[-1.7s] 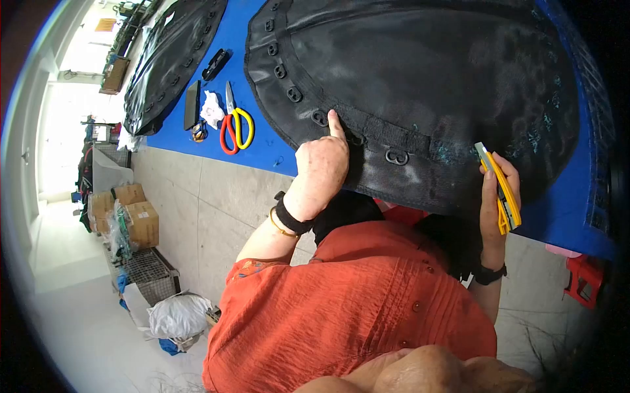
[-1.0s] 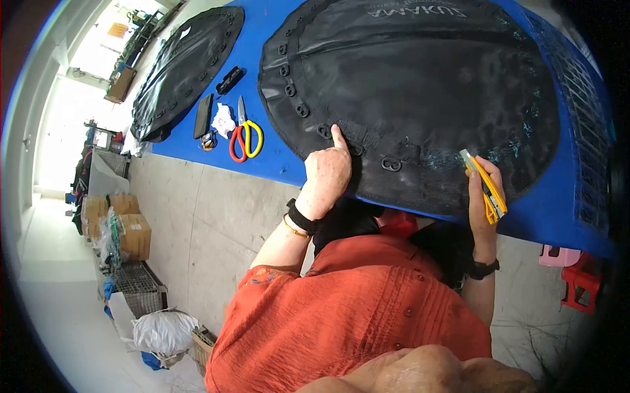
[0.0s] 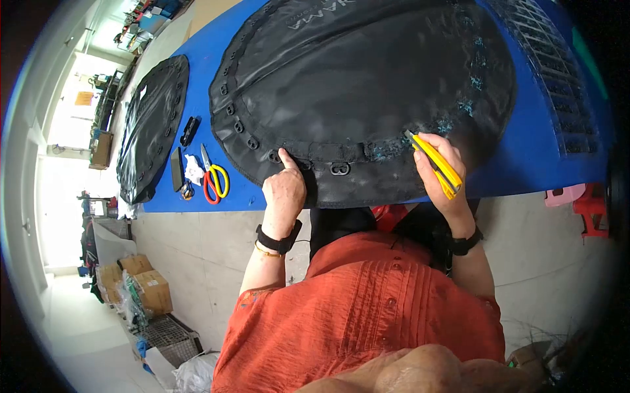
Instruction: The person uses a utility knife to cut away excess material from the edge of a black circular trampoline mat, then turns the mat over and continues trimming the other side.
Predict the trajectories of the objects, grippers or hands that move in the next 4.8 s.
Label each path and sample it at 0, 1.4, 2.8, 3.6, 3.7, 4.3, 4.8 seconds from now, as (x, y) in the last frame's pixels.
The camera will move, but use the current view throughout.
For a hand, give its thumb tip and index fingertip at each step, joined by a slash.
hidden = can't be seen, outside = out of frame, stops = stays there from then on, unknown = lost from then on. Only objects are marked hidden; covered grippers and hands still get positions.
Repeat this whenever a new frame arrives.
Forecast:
yellow utility knife: (438, 165) (436, 166) (400, 171) (409, 172) (406, 167) (399, 165) (401, 170)
left hand: (290, 181)/(276, 150) (303, 167)/(288, 149) (351, 151)/(339, 150) stops
right hand: (420, 154)/(423, 137) (416, 154)/(421, 137) (378, 162)/(379, 149) (386, 163)/(385, 151) (385, 156)/(385, 144) (378, 156)/(379, 143) (380, 162)/(380, 151)

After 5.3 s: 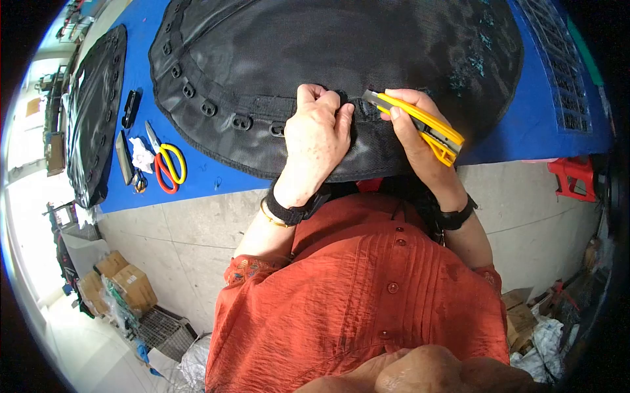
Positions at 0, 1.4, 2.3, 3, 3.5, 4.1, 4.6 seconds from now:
right hand: (393, 110)/(391, 96) (391, 113)/(389, 100) (394, 127)/(391, 110) (399, 116)/(395, 102) (389, 112)/(387, 99) (387, 119)/(386, 105) (393, 109)/(391, 97)

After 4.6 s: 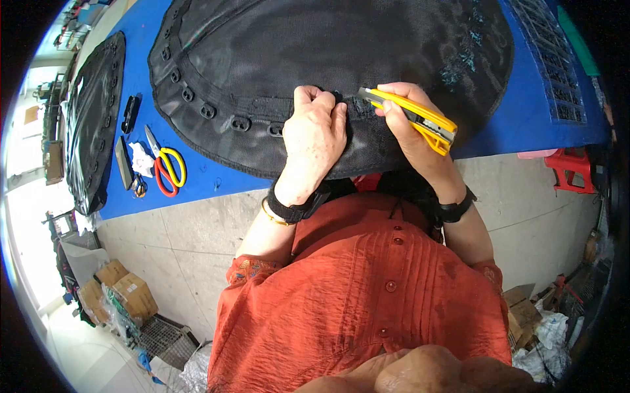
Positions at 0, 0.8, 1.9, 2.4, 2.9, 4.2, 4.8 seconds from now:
yellow utility knife: (415, 117) (410, 121) (491, 129) (487, 124) (485, 123) (483, 123) (497, 123)
left hand: (343, 105)/(331, 109) (343, 104)/(331, 109) (341, 112)/(325, 107) (340, 112)/(328, 114) (336, 111)/(327, 113) (342, 114)/(331, 114) (353, 123)/(344, 124)
right hand: (387, 104)/(384, 93) (379, 111)/(377, 99) (479, 108)/(489, 93) (473, 108)/(489, 89) (468, 112)/(487, 89) (474, 107)/(480, 89) (486, 108)/(490, 91)

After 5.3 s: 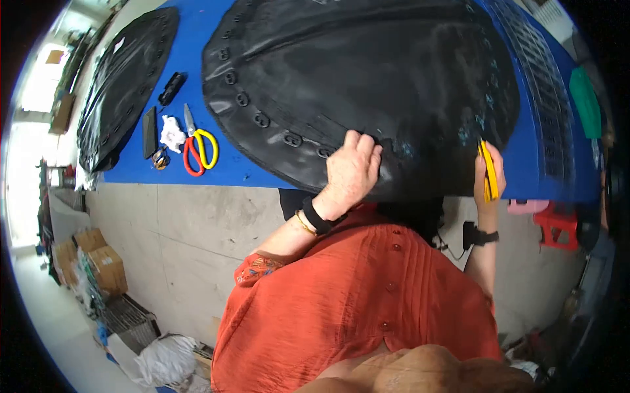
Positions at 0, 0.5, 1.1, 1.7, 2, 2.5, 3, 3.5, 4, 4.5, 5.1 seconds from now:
yellow utility knife: (488, 172) (460, 175) (433, 170) (432, 172) (432, 175) (438, 182) (433, 167) (429, 166) (430, 177) (435, 184) (427, 164)
right hand: (481, 157)/(488, 145) (459, 165)/(451, 144) (418, 158)/(416, 144) (416, 161)/(415, 147) (416, 163)/(415, 149) (420, 169)/(420, 157) (417, 155)/(416, 140) (412, 154)/(412, 141) (412, 163)/(413, 152) (416, 170)/(417, 159) (410, 151)/(411, 137)

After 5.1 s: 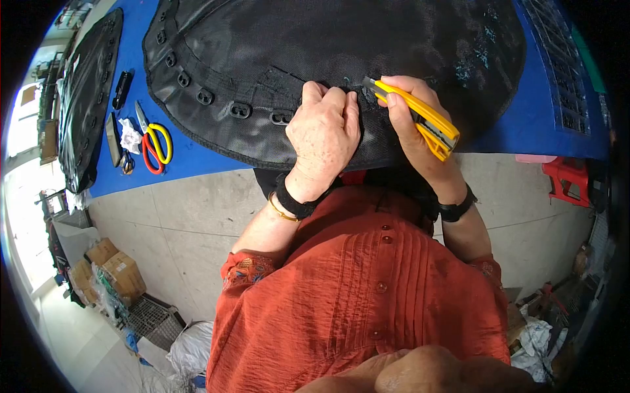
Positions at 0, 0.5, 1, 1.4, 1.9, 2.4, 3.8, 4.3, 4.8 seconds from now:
yellow utility knife: (417, 116) (418, 119) (422, 124) (433, 143) (430, 128) (427, 127) (435, 133) (427, 127) (433, 137)
right hand: (390, 101)/(389, 82) (389, 103)/(388, 89) (394, 106)/(393, 91) (404, 127)/(403, 113) (400, 116)/(399, 96) (396, 116)/(395, 98) (403, 122)/(404, 103) (397, 116)/(396, 98) (404, 125)/(405, 110)

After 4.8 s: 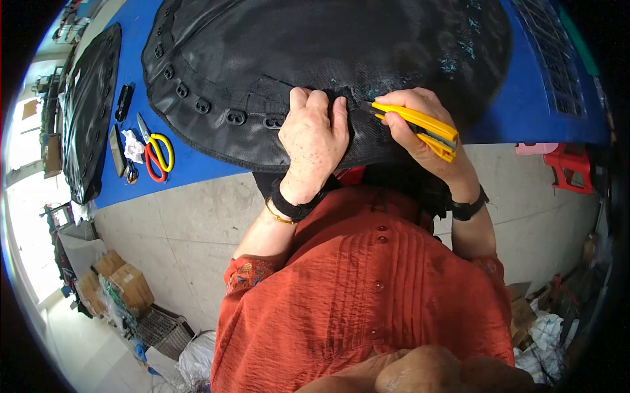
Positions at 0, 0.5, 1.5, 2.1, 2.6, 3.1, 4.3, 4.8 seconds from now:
yellow utility knife: (417, 128) (414, 118) (416, 129) (414, 119) (409, 111) (416, 124) (405, 110) (411, 119)
right hand: (388, 118)/(388, 104) (383, 109)/(381, 92) (386, 119)/(388, 104) (382, 110)/(381, 94) (378, 102)/(376, 85) (385, 115)/(386, 101) (377, 102)/(375, 88) (382, 110)/(382, 96)

